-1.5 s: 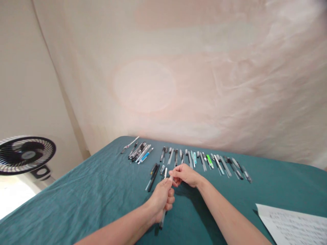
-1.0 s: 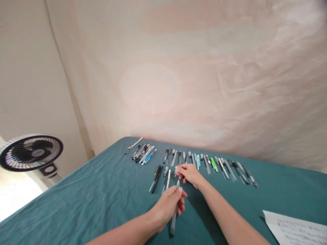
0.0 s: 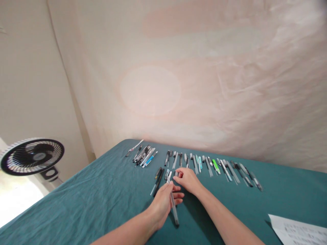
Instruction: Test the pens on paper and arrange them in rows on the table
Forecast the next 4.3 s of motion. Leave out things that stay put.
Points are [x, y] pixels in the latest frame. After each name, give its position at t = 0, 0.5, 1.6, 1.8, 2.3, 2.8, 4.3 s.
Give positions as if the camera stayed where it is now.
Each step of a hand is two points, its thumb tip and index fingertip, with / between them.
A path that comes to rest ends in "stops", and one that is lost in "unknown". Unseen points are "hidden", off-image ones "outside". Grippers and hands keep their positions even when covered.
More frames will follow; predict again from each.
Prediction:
translucent gray pen: [174, 206] [175, 202] [161, 174] [161, 173] stops
left hand: [173, 182]/[177, 187] [175, 180]/[181, 186] [163, 173]/[163, 172] [163, 173]/[163, 171] [162, 171]/[162, 171] stops
right hand: [175, 178]/[175, 173] [172, 173]/[174, 179] [176, 170]/[179, 182] [176, 169]/[179, 181] [176, 168]/[176, 179] [176, 170]/[177, 179] [174, 174]/[176, 177]

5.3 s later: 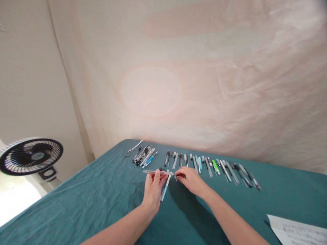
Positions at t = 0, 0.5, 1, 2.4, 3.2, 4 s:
translucent gray pen: [159, 173] [159, 173] [159, 172] [176, 187] [197, 156] [185, 190]
left hand: [159, 171]/[160, 173] [159, 171]/[160, 173] [159, 171]/[160, 172] [175, 180]/[178, 178] [181, 190]/[183, 185] [178, 197]/[176, 180]
right hand: [177, 177]/[175, 177] [176, 179]/[173, 180] [174, 183]/[173, 183] [171, 175]/[170, 176] [202, 148]/[202, 150] [184, 181]/[188, 185]

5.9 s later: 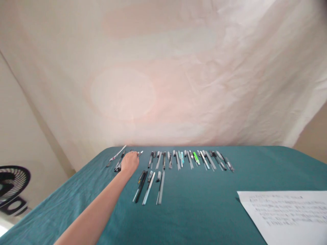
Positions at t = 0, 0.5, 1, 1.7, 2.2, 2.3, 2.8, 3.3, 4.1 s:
blue and white pen: [140, 153] [153, 172] [161, 185] [159, 188] [161, 192] [161, 192] stops
gray and white pen grip: hidden [157, 154] [162, 162] [165, 170] [166, 173] stops
left hand: [138, 158]/[138, 156] [157, 161]/[158, 157] [161, 171]/[165, 166] [162, 179]/[165, 184] [165, 181]/[168, 185] [165, 181]/[168, 185] [164, 182]/[168, 189] stops

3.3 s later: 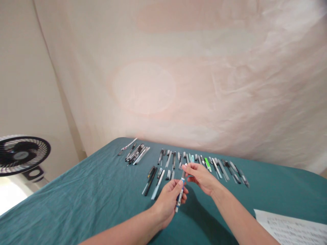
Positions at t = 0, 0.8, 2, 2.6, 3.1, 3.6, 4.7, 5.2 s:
blue and white pen: [181, 191] [181, 192] [181, 192] [181, 192] [182, 194] [182, 198] [171, 193] [173, 194]
gray and white pen grip: [183, 174] [184, 173] [184, 172] [184, 172] [185, 173] [188, 169] [177, 177] hidden
thin ink refill: hidden hidden hidden hidden hidden [186, 180] hidden [175, 173]
left hand: [182, 181]/[185, 188] [181, 181]/[187, 188] [182, 181]/[187, 186] [183, 182]/[185, 185] [184, 183]/[187, 187] [185, 185]/[187, 183] [172, 176]/[174, 180] [175, 178]/[177, 181]
right hand: [185, 167]/[186, 173] [184, 167]/[184, 173] [184, 168]/[181, 171] [184, 166]/[184, 172] [185, 166]/[185, 172] [189, 163]/[185, 163] [177, 173]/[181, 170] [180, 166]/[177, 169]

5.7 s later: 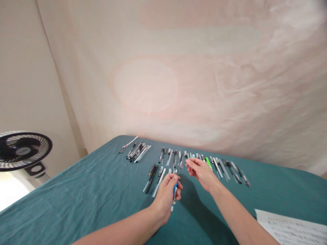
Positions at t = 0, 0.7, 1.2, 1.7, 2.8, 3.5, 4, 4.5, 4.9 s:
blue and white pen: [174, 193] [174, 191] [173, 187] [172, 183] [185, 180] [182, 187] stops
thin ink refill: [178, 171] [178, 171] [184, 178] [181, 187] [180, 193] stops
left hand: [178, 176]/[178, 179] [177, 175]/[177, 179] [174, 172]/[176, 176] [171, 169]/[172, 171] [176, 182]/[180, 177] [180, 191]/[183, 182] [177, 189]/[184, 181] [162, 164]/[165, 158] [147, 153]/[146, 152]
right hand: [186, 162]/[187, 164] [181, 167]/[179, 171] [188, 164]/[189, 168] [179, 175]/[179, 179] [184, 179]/[184, 174] [183, 185]/[182, 177] [180, 184]/[181, 183] [185, 182]/[185, 179] [186, 180]/[186, 181]

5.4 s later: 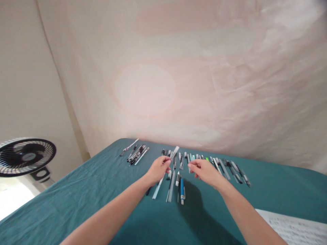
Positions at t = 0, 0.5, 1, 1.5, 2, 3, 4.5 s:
translucent gray pen: [171, 159] [190, 189] [199, 211] [194, 212] [193, 215] [196, 216] [185, 176]
clear pen cap: [176, 150] [191, 170] [195, 182] [194, 183] [194, 184] [190, 179] hidden
left hand: [169, 161]/[171, 161] [191, 185]/[193, 185] [196, 185]/[201, 192] [196, 185]/[198, 193] [195, 187]/[195, 194] [196, 190]/[198, 194] [180, 168]/[183, 169]
right hand: [190, 166]/[189, 168] [193, 166]/[190, 170] [195, 177]/[193, 185] [195, 178]/[196, 189] [195, 180]/[197, 190] [190, 175]/[191, 177] [201, 187]/[198, 199]

